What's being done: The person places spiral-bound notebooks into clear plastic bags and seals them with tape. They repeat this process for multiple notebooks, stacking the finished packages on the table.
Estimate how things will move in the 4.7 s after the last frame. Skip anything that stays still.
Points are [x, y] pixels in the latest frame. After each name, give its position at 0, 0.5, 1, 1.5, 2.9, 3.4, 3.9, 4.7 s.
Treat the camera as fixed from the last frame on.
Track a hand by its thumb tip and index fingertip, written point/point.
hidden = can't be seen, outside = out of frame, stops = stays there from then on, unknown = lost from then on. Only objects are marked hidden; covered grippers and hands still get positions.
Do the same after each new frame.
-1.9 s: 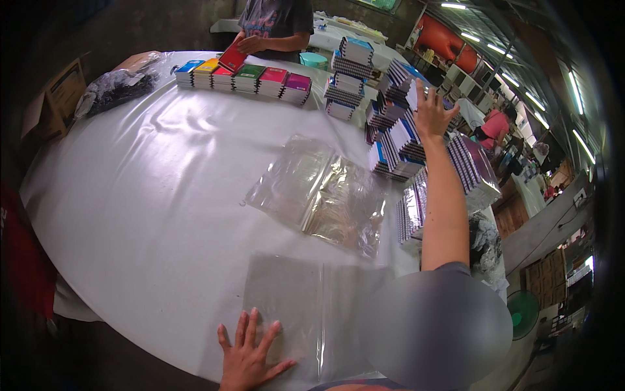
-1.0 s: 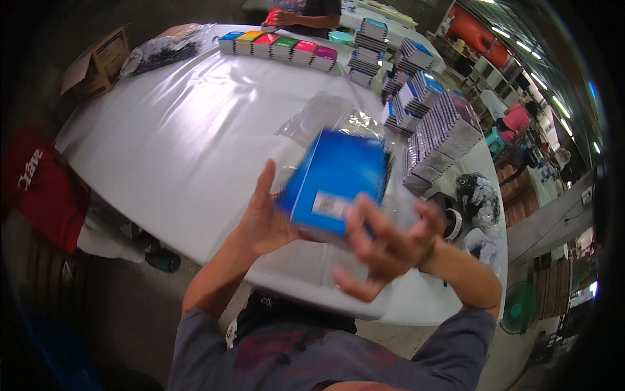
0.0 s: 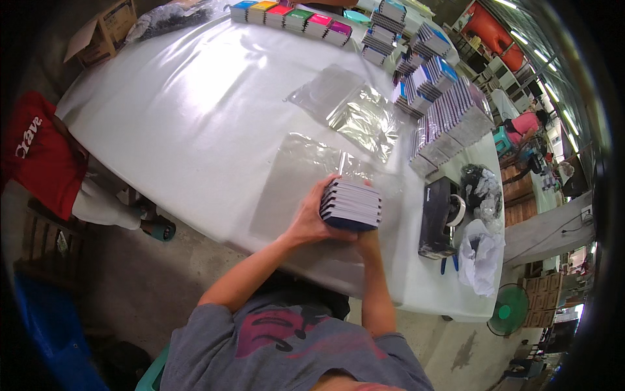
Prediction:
stack of spiral notebooks with blue cover: [352, 205] [348, 206] [344, 195] [349, 196] [338, 194] stops
left hand: [353, 235]/[336, 178] [340, 233]/[332, 186] [307, 200]/[292, 173] [306, 206]/[292, 178] [303, 207]/[291, 179] [303, 206]/[294, 179] [302, 200]/[293, 178] [281, 177]/[275, 176]
right hand: [340, 220]/[367, 186] [334, 230]/[345, 202] [354, 198]/[347, 196] [362, 199]/[351, 196] [346, 200]/[340, 196] stops

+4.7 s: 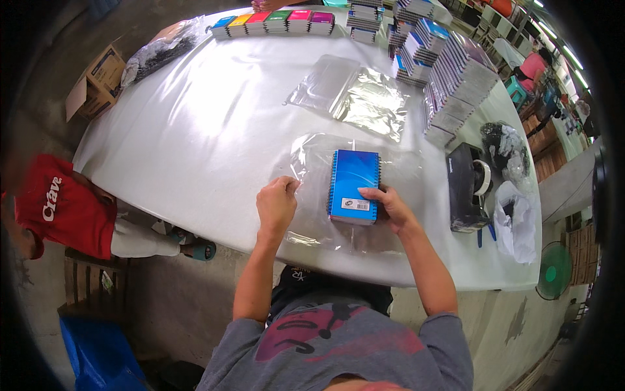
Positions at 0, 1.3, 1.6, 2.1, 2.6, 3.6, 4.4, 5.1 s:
stack of spiral notebooks with blue cover: [354, 186] [355, 186] [357, 185] [375, 182] [371, 178] [371, 176] [372, 176] [367, 178]
clear plastic wrapping sheet: [347, 195] [349, 195] [353, 196] [346, 190] [336, 189] [347, 186] [357, 181] [352, 181]
left hand: [297, 180]/[291, 180] [319, 201]/[303, 152] [342, 210]/[345, 155] [362, 212]/[358, 153] [356, 207]/[347, 146] [367, 189]/[377, 170] [375, 193]/[379, 183] [388, 188]/[412, 168]
right hand: [362, 190]/[359, 190] [362, 190]/[358, 191] [361, 189]/[358, 188] [369, 189]/[386, 164] [370, 185]/[383, 162] [375, 182]/[386, 162] [426, 191]/[438, 178] [388, 172]/[391, 175]

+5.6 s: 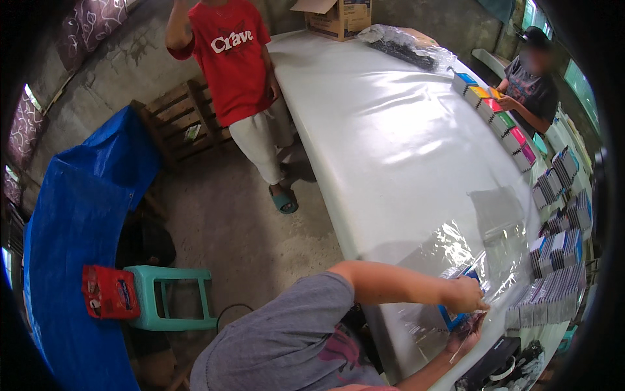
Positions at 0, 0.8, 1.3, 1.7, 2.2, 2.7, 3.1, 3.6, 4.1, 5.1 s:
clear plastic wrapping sheet: [451, 291] [448, 291] [450, 301] [448, 301] [438, 297] [455, 269] [448, 294] [446, 296] [445, 298] [446, 287]
left hand: [462, 311]/[486, 307] [448, 308]/[470, 297] [448, 312]/[464, 301] [436, 304]/[464, 282] [441, 322]/[472, 297] [397, 335]/[389, 315] [453, 282]/[470, 275] [441, 305]/[468, 286] [443, 317]/[468, 290] [452, 304]/[467, 294]
right hand: [485, 312]/[480, 307] [489, 284]/[495, 275] [471, 324]/[483, 291] [455, 316]/[461, 306] [463, 311]/[464, 307] [474, 295]/[475, 294] [464, 308]/[470, 301] [461, 303]/[464, 299] [460, 305]/[464, 298] [459, 304]/[494, 262]

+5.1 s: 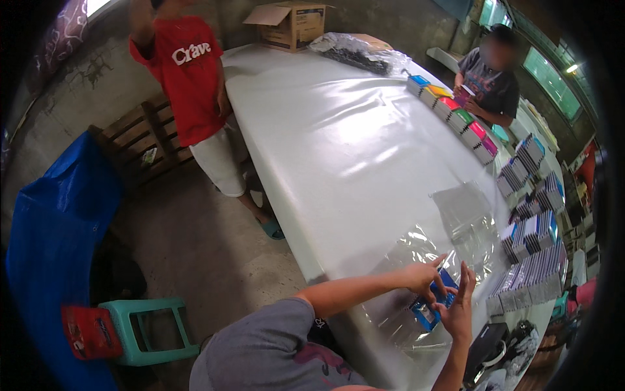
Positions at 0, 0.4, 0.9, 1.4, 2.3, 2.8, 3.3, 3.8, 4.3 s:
clear plastic wrapping sheet: [420, 291] [422, 298] [424, 310] [424, 310] [419, 298] [421, 297] [422, 303] [420, 298] [419, 296]
piece of clear tape: hidden hidden hidden [475, 379] hidden hidden hidden [436, 290] [435, 290]
left hand: [428, 305]/[443, 294] [427, 307]/[442, 292] [423, 299]/[440, 284] [421, 296]/[436, 280] [421, 301]/[437, 285] [427, 305]/[442, 290] stops
right hand: [435, 305]/[466, 262] [400, 343]/[420, 325] [473, 387]/[468, 388] [477, 375]/[470, 376] [475, 385]/[473, 381] outside/[465, 389] [468, 340]/[483, 325] [437, 292]/[463, 263] [443, 294]/[473, 256]

